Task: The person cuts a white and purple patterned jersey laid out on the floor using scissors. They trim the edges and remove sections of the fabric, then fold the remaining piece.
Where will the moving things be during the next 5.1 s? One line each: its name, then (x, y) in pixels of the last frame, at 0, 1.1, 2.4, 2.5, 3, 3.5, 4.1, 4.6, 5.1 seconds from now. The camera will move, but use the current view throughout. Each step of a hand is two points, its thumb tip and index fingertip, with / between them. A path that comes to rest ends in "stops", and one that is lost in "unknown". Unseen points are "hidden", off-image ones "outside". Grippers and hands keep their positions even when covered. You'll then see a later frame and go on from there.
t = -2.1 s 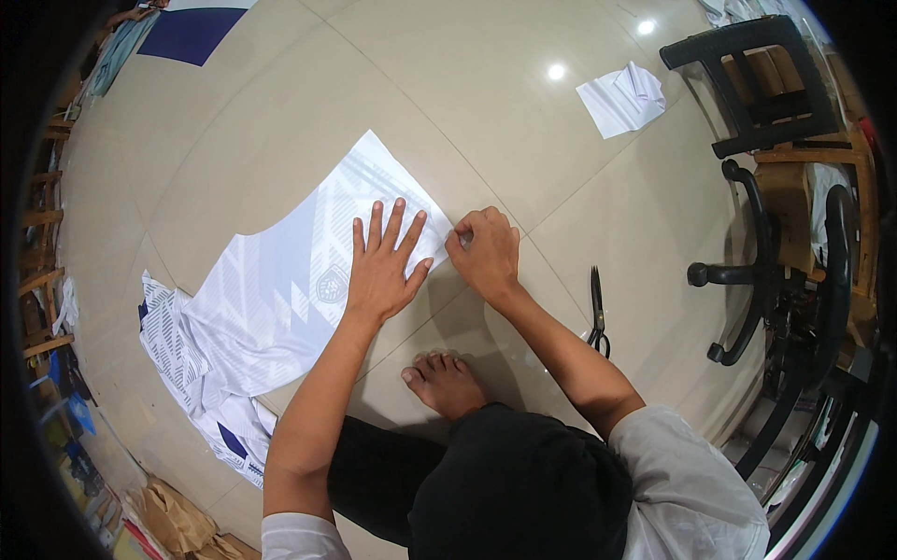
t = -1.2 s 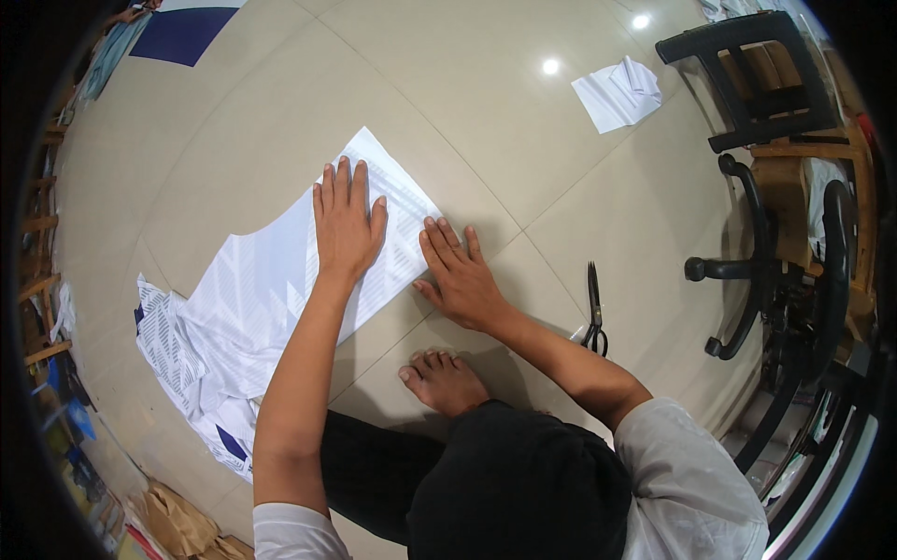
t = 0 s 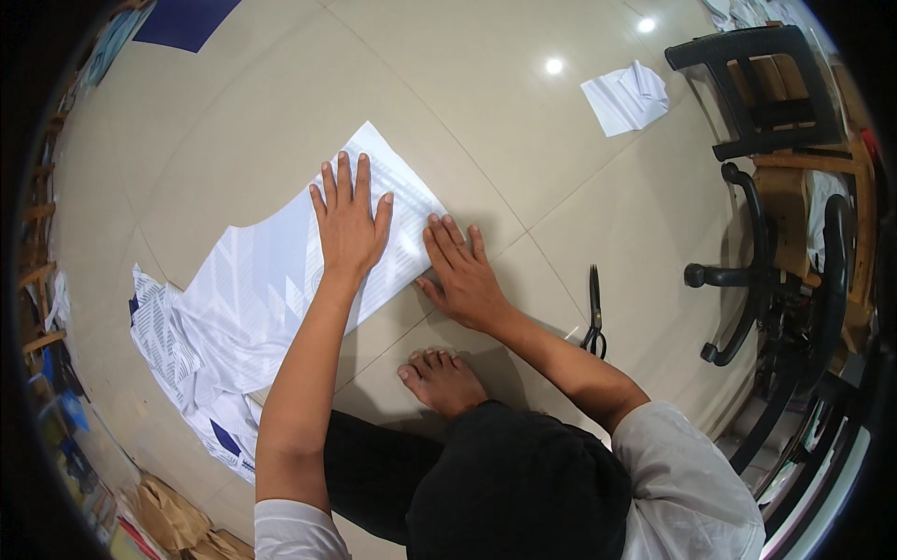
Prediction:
black scissors: (594, 315) (594, 315) (595, 320) (595, 320) (553, 325) (495, 304) (478, 289) stops
white and purple patterned jersey: (280, 266) (265, 284) (279, 289) (283, 286) (273, 293) (272, 292) (274, 292) stops
left hand: (387, 196)/(361, 158) (330, 228)/(304, 194) (389, 242)/(350, 210) stops
right hand: (422, 282)/(429, 233) (383, 229)/(395, 177) (586, 349)/(601, 337) (581, 356)/(597, 344) (550, 353)/(549, 346) (499, 331)/(518, 339) (485, 312)/(504, 322) stops

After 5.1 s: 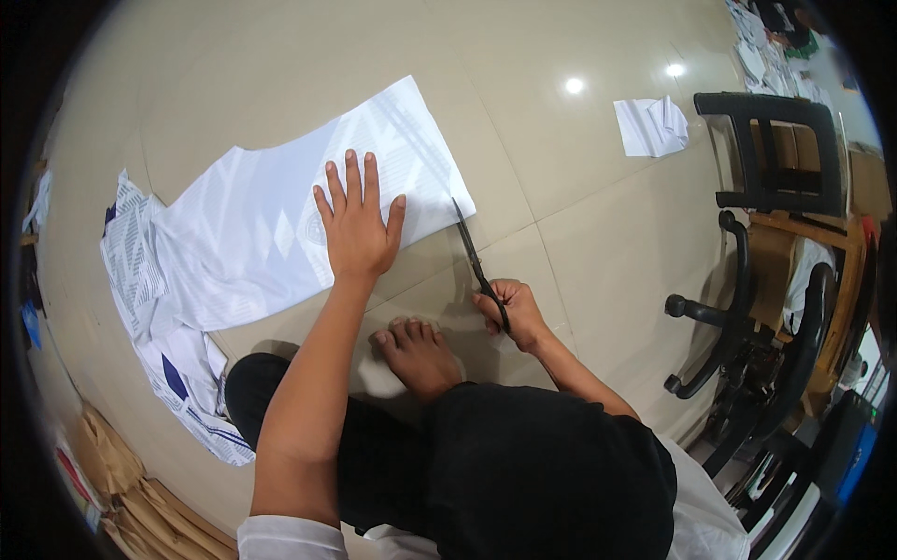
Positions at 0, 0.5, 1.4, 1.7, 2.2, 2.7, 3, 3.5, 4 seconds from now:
black scissors: (475, 263) (474, 265) (470, 262) (470, 263) (466, 253) (463, 257) (461, 246) (458, 243) (450, 248)
right hand: (472, 297)/(489, 311) (467, 298)/(481, 312) (463, 293)/(473, 305) (461, 295)/(472, 309) (456, 282)/(466, 298) (452, 286)/(462, 303) (447, 273)/(459, 294) (444, 273)/(456, 292) (437, 279)/(442, 294)

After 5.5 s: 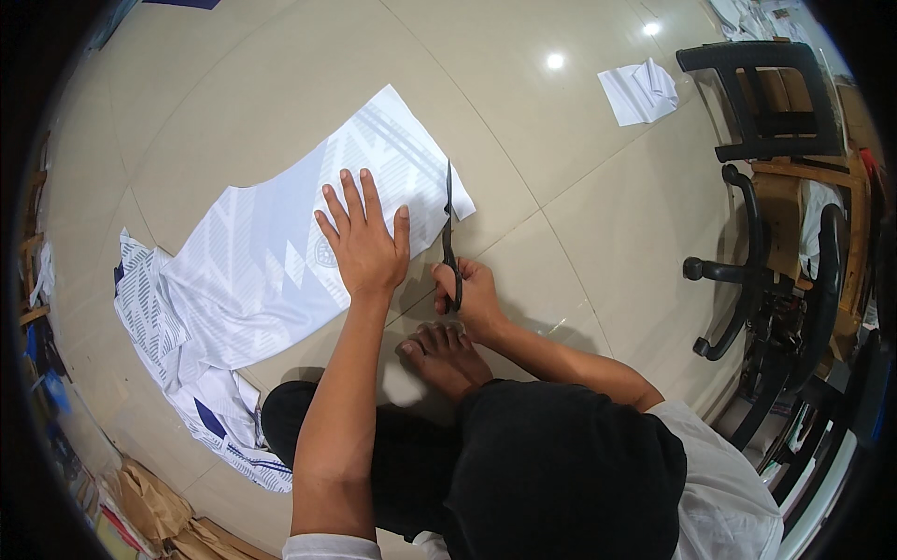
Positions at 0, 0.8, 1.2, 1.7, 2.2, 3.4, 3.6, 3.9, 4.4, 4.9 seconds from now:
black scissors: (448, 231) (443, 232) (443, 224) (458, 226) (490, 208) (488, 206) (485, 201) (479, 197) (484, 202) (474, 190)
right hand: (433, 266)/(439, 282) (425, 265)/(431, 279) (423, 255)/(430, 272) (445, 259)/(453, 274) (500, 245)/(516, 251) (499, 240)/(519, 245) (496, 237)/(519, 241) (492, 231)/(512, 235) (496, 235)/(515, 240) (483, 224)/(505, 227)

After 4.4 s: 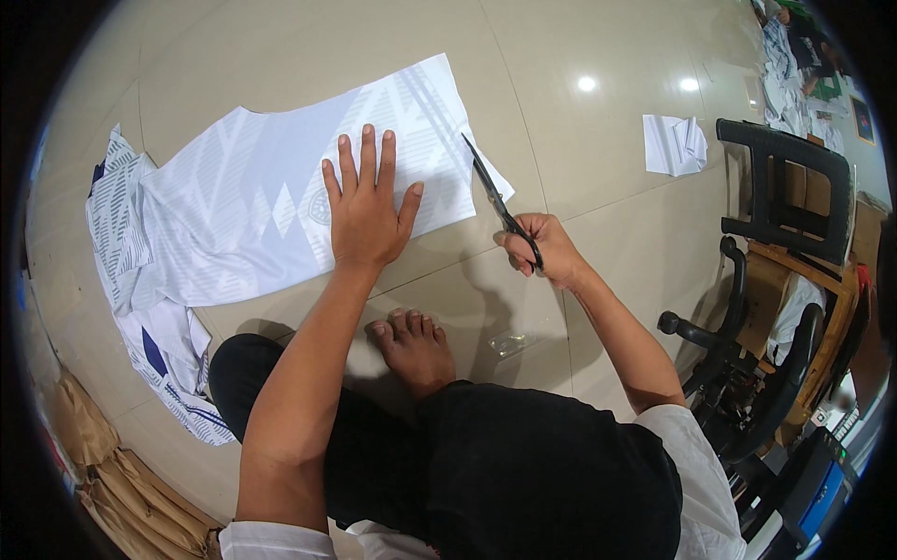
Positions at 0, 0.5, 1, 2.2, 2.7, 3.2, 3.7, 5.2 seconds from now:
black scissors: (498, 202) (492, 186) (489, 182) (484, 170) (479, 159) (473, 147) (474, 152) (462, 130)
right hand: (499, 238)/(517, 248) (490, 224)/(512, 234) (488, 220)/(511, 231) (480, 207)/(503, 219) (476, 196)/(501, 206) (470, 180)/(492, 193) (471, 187)/(493, 198) (461, 164)/(487, 174)

